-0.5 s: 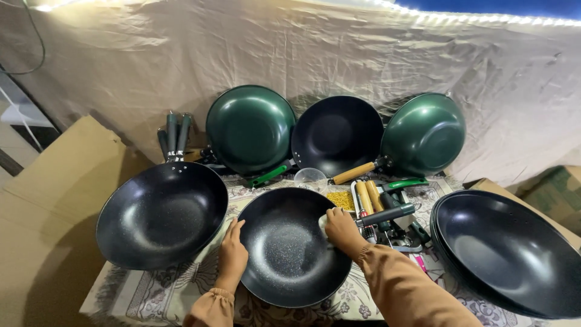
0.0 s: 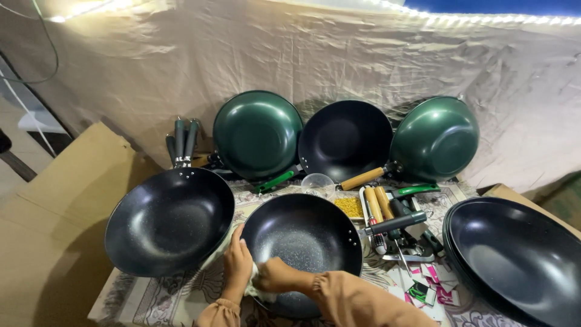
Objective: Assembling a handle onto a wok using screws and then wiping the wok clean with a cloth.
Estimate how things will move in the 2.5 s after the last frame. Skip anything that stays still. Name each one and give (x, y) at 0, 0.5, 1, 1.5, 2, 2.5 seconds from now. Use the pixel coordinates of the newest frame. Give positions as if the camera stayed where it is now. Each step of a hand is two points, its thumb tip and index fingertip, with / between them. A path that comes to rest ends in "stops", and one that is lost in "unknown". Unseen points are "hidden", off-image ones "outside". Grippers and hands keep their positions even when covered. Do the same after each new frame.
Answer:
white cleaning cloth: (261, 284) (254, 215) (294, 248) (332, 282) (351, 239) (389, 221)
left hand: (242, 241)/(242, 224) (242, 247)/(246, 224) (246, 249)/(254, 233) (300, 291)/(297, 248) (291, 293)/(296, 247) (287, 292)/(292, 245)
right hand: (255, 280)/(269, 283) (254, 238)/(249, 208) (293, 260)/(294, 235) (341, 289)/(341, 279) (352, 230)/(360, 224) (393, 222)/(383, 213)

